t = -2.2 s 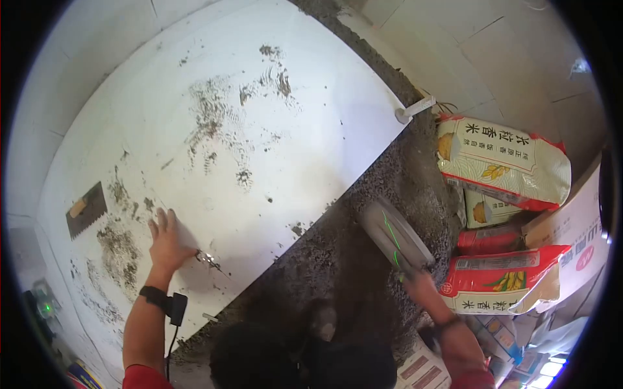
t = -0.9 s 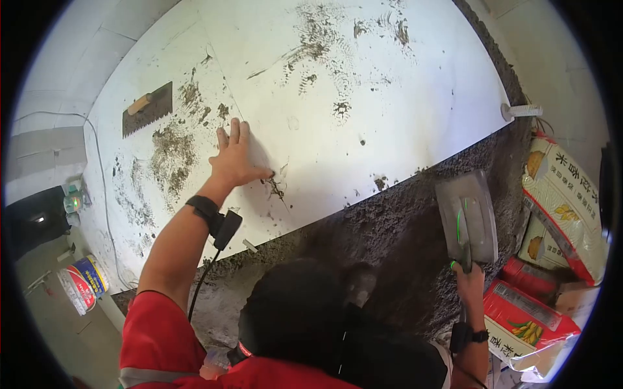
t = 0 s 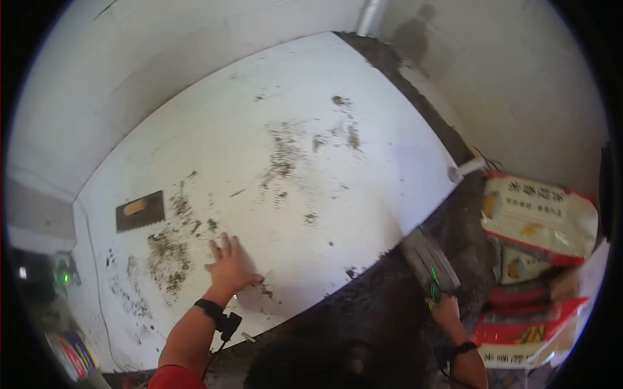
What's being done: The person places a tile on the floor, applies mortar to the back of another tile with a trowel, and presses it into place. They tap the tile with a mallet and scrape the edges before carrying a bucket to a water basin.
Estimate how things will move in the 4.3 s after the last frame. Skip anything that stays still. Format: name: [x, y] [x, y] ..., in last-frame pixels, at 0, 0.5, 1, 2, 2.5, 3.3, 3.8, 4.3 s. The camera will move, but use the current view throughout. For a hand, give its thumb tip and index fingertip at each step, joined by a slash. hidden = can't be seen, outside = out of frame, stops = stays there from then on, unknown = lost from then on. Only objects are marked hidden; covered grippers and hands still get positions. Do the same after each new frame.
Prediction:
flat rectangular tile-beating paddle: [430, 265] [491, 249] [432, 230] [344, 90] [316, 46] [299, 54] [256, 68] [270, 84]
left hand: [259, 283]/[232, 239] [257, 286]/[229, 240] [243, 282]/[228, 243] [256, 80]/[250, 69] [273, 68]/[261, 53] [219, 86]/[203, 84] [210, 95]/[185, 93] [208, 109]/[192, 104]
right hand: [428, 303]/[438, 298] [465, 302]/[464, 309] [451, 317]/[444, 321] [373, 101]/[374, 109] [333, 61]/[333, 64] [318, 65]/[318, 69] [278, 77]/[278, 79] [301, 101]/[300, 102]

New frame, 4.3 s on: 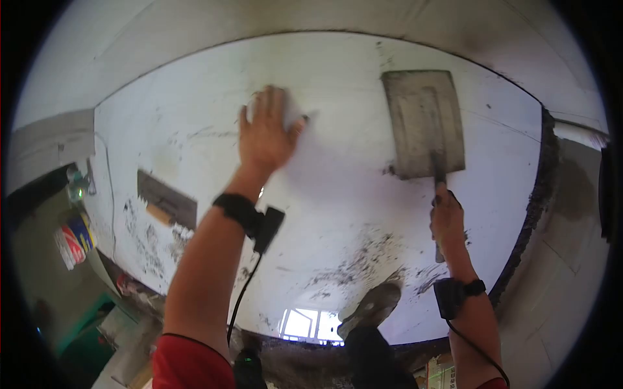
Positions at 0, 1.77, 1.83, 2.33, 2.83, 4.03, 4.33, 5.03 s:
flat rectangular tile-beating paddle: [424, 125] [295, 276] stops

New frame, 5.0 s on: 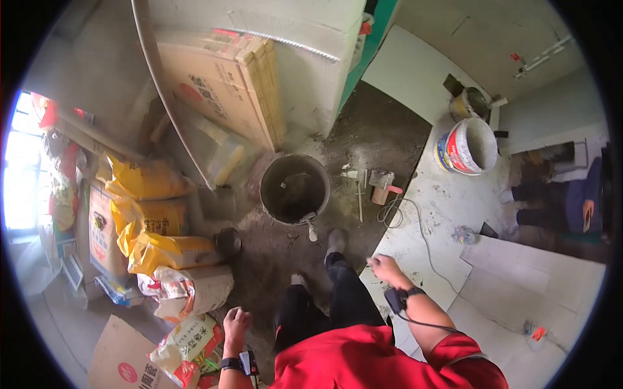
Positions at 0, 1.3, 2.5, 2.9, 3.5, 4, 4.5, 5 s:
mortar-stained bucket with dark interior and red label: [295, 190] [293, 191] [295, 191] [298, 188] [310, 195] [357, 164] [488, 135] [555, 140]
narrow mortar trowel: [310, 224] [318, 195] [305, 239] [299, 245] hidden hidden hidden hidden
left hand: [240, 309]/[244, 308] [279, 216]/[280, 218] [280, 217]/[281, 217] [287, 209]/[290, 211] [283, 191]/[288, 196] [341, 158]/[346, 156] [515, 121]/[508, 122] [582, 135]/[576, 130]
right hand: [369, 261]/[371, 264] [331, 221]/[330, 229] [290, 253]/[294, 255] [354, 281]/[352, 278] [403, 368]/[398, 370] [442, 346]/[437, 345] [461, 305]/[458, 308] [525, 270]/[522, 270]

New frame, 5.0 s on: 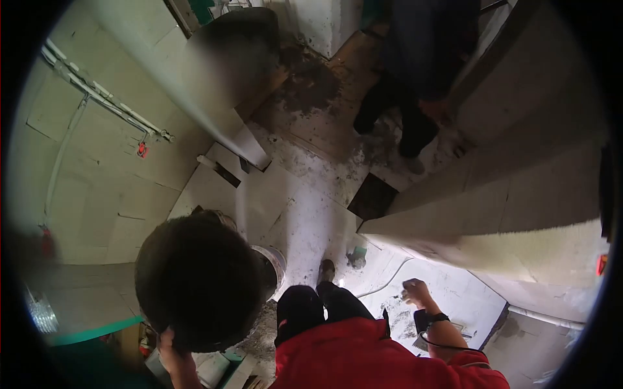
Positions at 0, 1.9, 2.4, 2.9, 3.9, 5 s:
mortar-stained bucket with dark interior and red label: [204, 282] outside outside outside outside outside
left hand: [169, 331]/[168, 318] outside outside outside outside outside
right hand: [403, 285]/[402, 286] [421, 70]/[419, 73] [421, 9]/[421, 12] outside outside outside

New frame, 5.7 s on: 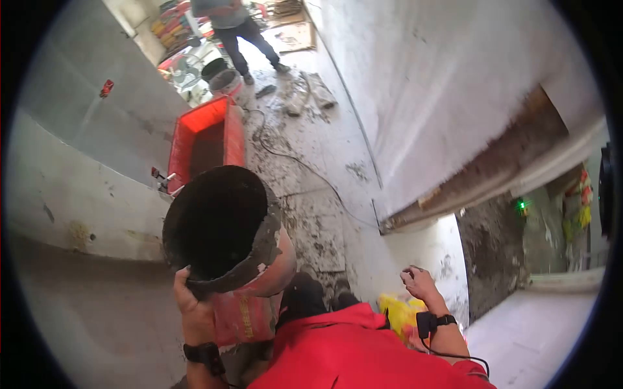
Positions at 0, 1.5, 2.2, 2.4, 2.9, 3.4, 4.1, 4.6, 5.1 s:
mortar-stained bucket with dark interior and red label: [228, 233] [187, 115] [202, 146] [200, 134] [206, 127] [189, 119] [168, 100] [225, 115] [314, 142]
left hand: [187, 268]/[194, 260] [176, 117]/[177, 122] [208, 133]/[207, 141] [208, 123]/[208, 127] [200, 129]/[202, 137] [185, 127]/[185, 130] [173, 96]/[174, 99] [238, 95]/[241, 100] [319, 114]/[328, 118]
right hand: [404, 276]/[405, 275] [323, 84]/[326, 87] [253, 61]/[258, 64] [256, 60]/[262, 62] [256, 57]/[262, 59] [257, 48]/[262, 50] [241, 49]/[244, 50] [209, 68]/[210, 67] [177, 124]/[179, 122]

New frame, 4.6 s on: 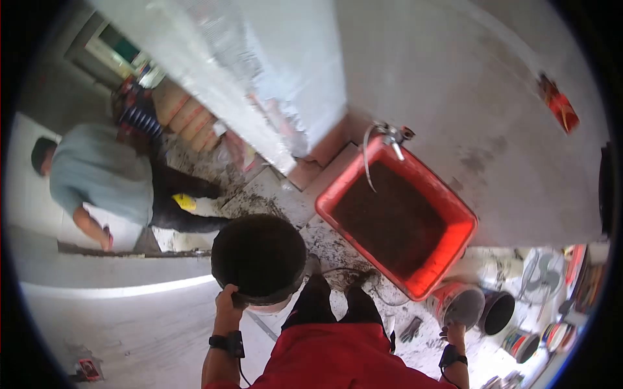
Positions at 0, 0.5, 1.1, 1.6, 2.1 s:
mortar-stained bucket with dark interior and red label: [259, 262] [218, 282] [193, 247] [152, 164] [133, 132]
left hand: [237, 288]/[239, 286] [218, 307]/[214, 306] [193, 269]/[192, 268] [141, 184]/[144, 187] [126, 148]/[124, 146]
right hand: [449, 322]/[446, 325] [359, 211]/[359, 217] [191, 159]/[195, 163] [185, 117]/[186, 121] [198, 96]/[198, 100]

